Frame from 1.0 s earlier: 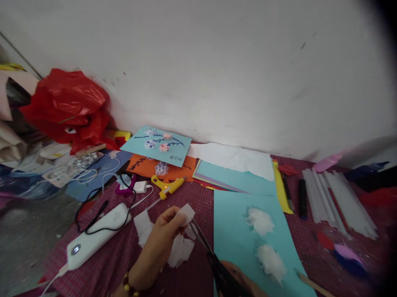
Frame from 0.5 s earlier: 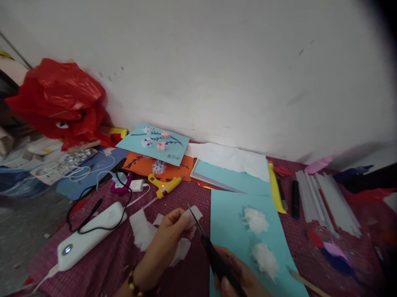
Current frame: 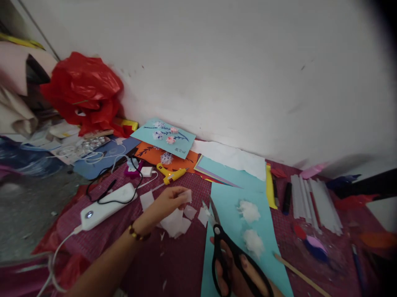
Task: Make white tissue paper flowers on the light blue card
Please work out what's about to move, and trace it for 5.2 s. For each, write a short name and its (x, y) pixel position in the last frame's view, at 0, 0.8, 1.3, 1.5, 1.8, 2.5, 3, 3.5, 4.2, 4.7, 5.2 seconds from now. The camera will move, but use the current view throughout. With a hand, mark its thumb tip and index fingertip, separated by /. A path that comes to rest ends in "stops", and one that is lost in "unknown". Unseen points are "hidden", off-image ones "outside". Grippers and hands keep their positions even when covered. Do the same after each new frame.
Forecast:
black-handled scissors: (218, 231) (231, 249) (229, 250) (230, 248) (230, 248) (229, 245) (227, 247) (214, 253) (204, 229) (205, 223) (204, 231)
small white tissue paper piece: (186, 196) hidden hidden hidden hidden (197, 212) stops
white tissue paper strip: hidden hidden hidden hidden hidden hidden (153, 233) (190, 212) (188, 206) (186, 205) (186, 195)
left hand: (189, 198)/(191, 197) (194, 215)/(205, 198) (190, 241)/(191, 240) (188, 217)/(192, 215) (192, 217)/(193, 209) (182, 230)/(181, 229) (150, 242)/(139, 236) (188, 222)/(175, 215) (189, 210)/(180, 206) (186, 204)/(180, 204) (186, 194)/(183, 195)
right hand: (246, 260)/(218, 246) (257, 272)/(228, 258) (251, 271)/(227, 259) (251, 271)/(227, 259) (252, 273)/(227, 258) (248, 269)/(226, 254) (247, 273)/(225, 256) outside/(213, 258) (215, 260)/(204, 239) (213, 245)/(206, 235) (215, 256)/(206, 249)

